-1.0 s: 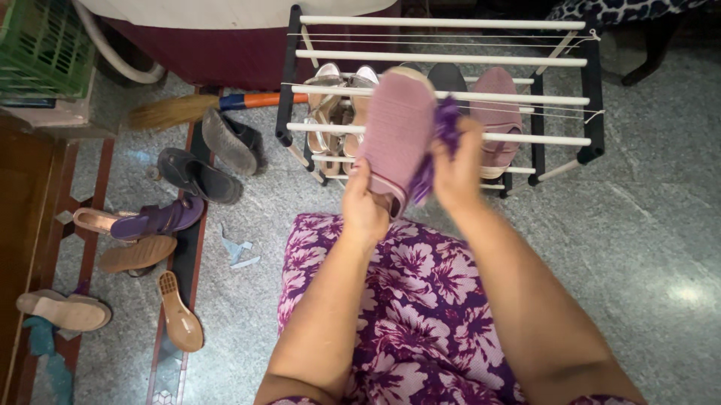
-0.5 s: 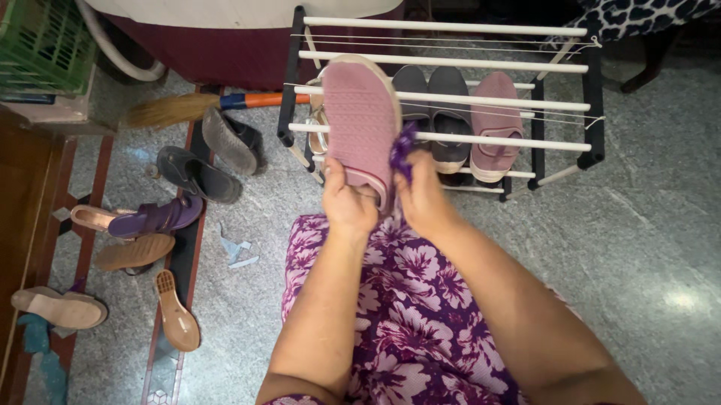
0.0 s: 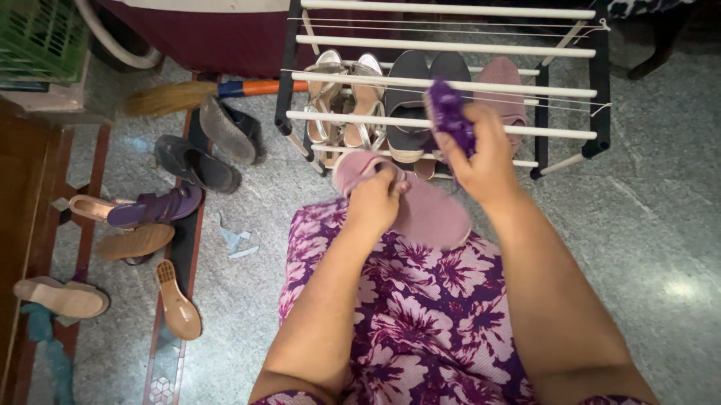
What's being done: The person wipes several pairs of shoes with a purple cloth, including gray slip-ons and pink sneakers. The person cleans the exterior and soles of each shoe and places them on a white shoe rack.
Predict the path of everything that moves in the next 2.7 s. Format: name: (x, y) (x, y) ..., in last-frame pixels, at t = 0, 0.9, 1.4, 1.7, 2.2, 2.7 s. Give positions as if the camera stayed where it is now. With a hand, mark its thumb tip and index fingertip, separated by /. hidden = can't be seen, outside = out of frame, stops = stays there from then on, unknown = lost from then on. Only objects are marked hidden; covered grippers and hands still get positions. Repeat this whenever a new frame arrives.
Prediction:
pink slip-on sneaker: (406, 202) (430, 209) (381, 160) (404, 205) (416, 188) (451, 148)
purple cleaning brush: (451, 119) (460, 111) (379, 219) (443, 126) (469, 120) (527, 106)
left hand: (401, 183)/(394, 179) (395, 183)/(406, 178) (362, 146)/(361, 128) (385, 173)/(391, 167) (414, 198)/(406, 189) (453, 217)/(389, 138)
right hand: (444, 138)/(462, 113) (453, 136)/(460, 111) (397, 226)/(380, 217) (466, 144)/(456, 130) (445, 140)/(435, 124) (496, 139)/(468, 112)

